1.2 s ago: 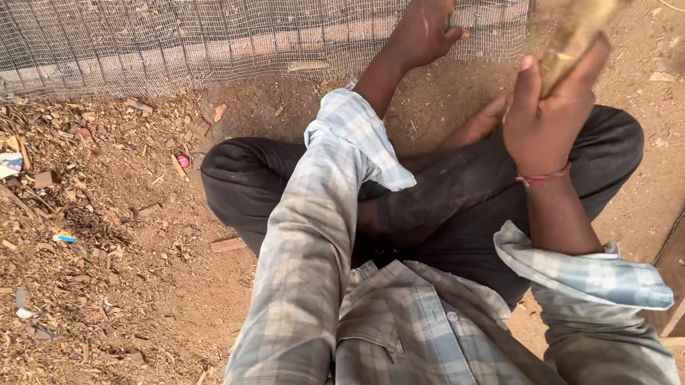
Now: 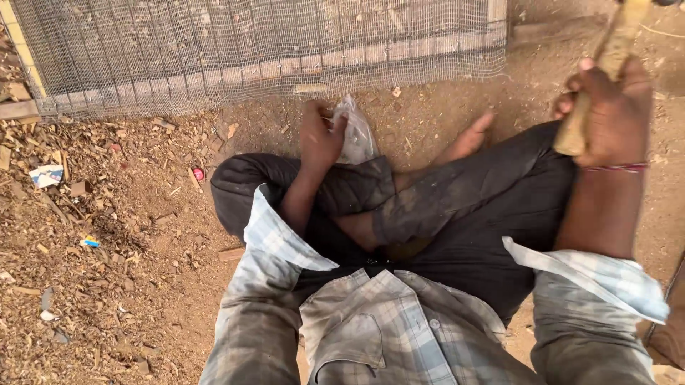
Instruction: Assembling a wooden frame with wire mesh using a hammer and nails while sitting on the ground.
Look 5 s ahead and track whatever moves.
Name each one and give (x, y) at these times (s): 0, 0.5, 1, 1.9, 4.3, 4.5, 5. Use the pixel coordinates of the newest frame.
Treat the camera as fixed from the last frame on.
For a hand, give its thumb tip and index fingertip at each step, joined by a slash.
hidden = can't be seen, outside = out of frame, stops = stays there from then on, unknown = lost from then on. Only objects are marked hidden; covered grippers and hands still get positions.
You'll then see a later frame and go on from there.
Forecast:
hammer with wooden handle: (607, 66) (583, 119) stops
wooden frame with wire mesh: (262, 48) (262, 48) (247, 41) (164, 224) (389, 57) (400, 54) (374, 75)
left hand: (345, 118)/(334, 113) (291, 111)/(300, 111) (247, 136)/(264, 118) (272, 339)/(315, 308) (152, 167)/(190, 190) (197, 128)/(227, 153) (203, 154)/(214, 165)
right hand: (582, 69)/(594, 65) (589, 122)/(623, 85) (525, 66)/(531, 35) outside/(274, 383) (597, 137)/(588, 139) (590, 130)/(581, 129) (563, 146)/(578, 152)

